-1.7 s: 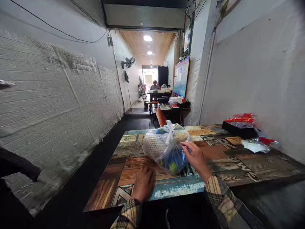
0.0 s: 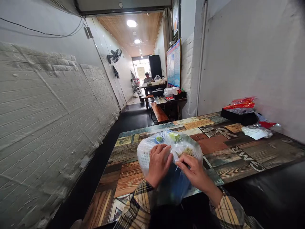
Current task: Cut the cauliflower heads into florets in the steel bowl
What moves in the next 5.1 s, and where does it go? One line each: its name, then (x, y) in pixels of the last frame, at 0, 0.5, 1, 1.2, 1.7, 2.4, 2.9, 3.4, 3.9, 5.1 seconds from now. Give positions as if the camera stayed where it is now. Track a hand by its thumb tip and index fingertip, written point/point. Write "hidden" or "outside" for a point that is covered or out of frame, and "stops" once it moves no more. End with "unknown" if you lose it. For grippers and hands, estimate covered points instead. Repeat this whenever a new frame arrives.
translucent plastic bag of vegetables: (170, 164) (170, 171) (165, 177) (165, 176) (168, 174) (169, 172) (167, 174) (167, 174) (169, 172) (167, 175)
cauliflower head in white foam net: (148, 155) (145, 161) (139, 167) (139, 168) (143, 165) (145, 162) (143, 164) stops
left hand: (171, 154)/(172, 149) (168, 156)/(167, 160) (162, 155)/(162, 158) (162, 153)/(163, 158) (166, 153)/(168, 154) (165, 154)/(166, 154) (164, 152)/(164, 152) (165, 153)/(167, 152) (165, 152)/(166, 152) (167, 158)/(165, 159)
right hand: (178, 162)/(180, 168) (182, 155)/(182, 161) (164, 159)/(162, 156) (165, 151)/(164, 153) (170, 150)/(168, 152) (172, 151)/(169, 152) (167, 157)/(162, 155) (170, 153)/(170, 153) (170, 153)/(170, 152) (172, 159)/(168, 158)

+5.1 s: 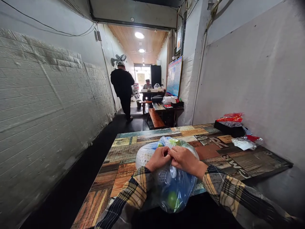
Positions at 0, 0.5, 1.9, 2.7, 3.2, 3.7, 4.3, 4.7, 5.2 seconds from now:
cauliflower head in white foam net: (147, 160) (146, 161) (145, 162) (147, 161) (148, 160) (149, 159) (151, 160) (152, 165) (152, 166)
left hand: (170, 157)/(168, 157) (169, 149)/(165, 153) (167, 155)/(167, 156) (167, 155)/(169, 156) (169, 157)/(169, 157) (168, 156)/(170, 155) (168, 153)/(170, 154) (159, 148)/(159, 151) (125, 151)/(127, 146)
right hand: (174, 158)/(171, 157) (169, 152)/(165, 151) (175, 156)/(174, 159) (172, 157)/(172, 161) (174, 158)/(173, 157) (174, 163)/(176, 163) (182, 166)/(182, 169) (179, 164)/(178, 150) (197, 159)/(197, 152)

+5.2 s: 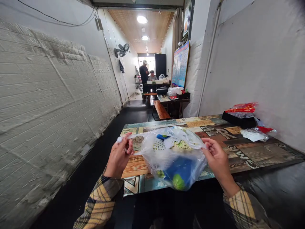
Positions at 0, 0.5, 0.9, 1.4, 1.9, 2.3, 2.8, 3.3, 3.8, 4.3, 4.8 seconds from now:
translucent plastic bag of vegetables: (172, 156) (175, 156) (175, 155) (172, 158) (172, 154) (170, 144) (170, 146) (166, 146) (169, 147) (173, 150) (175, 149)
cauliflower head in white foam net: (156, 151) (160, 149) (157, 147) (157, 147) (158, 150) (160, 146) (161, 147) (161, 147) (154, 149) stops
leafy cauliflower head in white foam net: (181, 144) (181, 145) (181, 148) (181, 148) (182, 145) (180, 135) (168, 136) stops
left hand: (130, 137)/(132, 133) (127, 160)/(124, 151) (173, 175)/(175, 161) (158, 196)/(152, 192) unknown
right hand: (201, 147)/(201, 140) (220, 172)/(218, 162) (179, 166)/(170, 157) (193, 194)/(193, 195) (189, 173)/(187, 174) (190, 153)/(187, 153) (178, 133)/(176, 122) (168, 128)/(165, 124) (151, 155)/(148, 137) (159, 151)/(156, 139) (155, 157)/(151, 140)

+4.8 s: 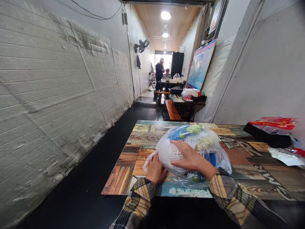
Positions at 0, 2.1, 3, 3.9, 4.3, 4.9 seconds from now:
translucent plastic bag of vegetables: (192, 154) (191, 154) (191, 154) (191, 154) (197, 152) (198, 153)
cauliflower head in white foam net: (172, 153) (157, 162) hidden (143, 144) stops
left hand: (166, 167)/(164, 153) (131, 179)/(143, 165) unknown
right hand: (174, 161)/(170, 141) (147, 205)/(135, 203) (210, 139)/(205, 130) (201, 149)/(195, 139) (217, 142)/(210, 131) (221, 136)/(215, 132)

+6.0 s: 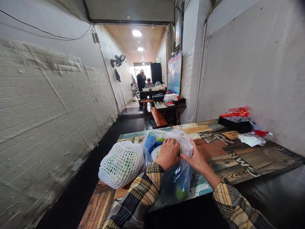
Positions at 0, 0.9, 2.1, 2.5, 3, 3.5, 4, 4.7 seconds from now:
translucent plastic bag of vegetables: (172, 162) (173, 162) (170, 164) (167, 166) (165, 165) (169, 165) (167, 163) (169, 166)
leafy cauliflower head in white foam net: (169, 151) (172, 154) (169, 154) (166, 154) (164, 153) (164, 153) (165, 158) (167, 160)
left hand: (179, 157)/(179, 148) (173, 155)/(175, 151) (173, 165)/(172, 151) (151, 148)/(152, 143) (157, 140)/(154, 134) (161, 137)/(158, 128) (161, 133)/(157, 127) (164, 148)/(164, 142)
right hand: (182, 154)/(189, 138) (192, 151)/(191, 138) (187, 150)/(185, 145) (186, 147)/(184, 141) (154, 168)/(147, 161) (165, 160)/(158, 153) (170, 174)/(160, 171) (174, 166)/(170, 152)

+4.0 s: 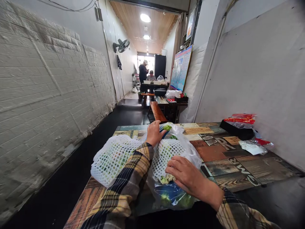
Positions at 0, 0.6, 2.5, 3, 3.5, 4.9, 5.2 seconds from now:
translucent plastic bag of vegetables: (174, 165) (178, 171) (181, 155) (189, 144) (195, 143) stops
leafy cauliflower head in white foam net: (169, 158) (170, 160) hidden hidden (165, 156) (177, 167) (180, 169)
left hand: (165, 130)/(162, 123) (168, 147)/(168, 140) unknown
right hand: (176, 178)/(165, 174) (183, 171)/(179, 154) (182, 181)/(175, 179) (206, 161)/(203, 155) (192, 175)/(187, 157) (194, 168)/(190, 167) (193, 164)/(187, 162)

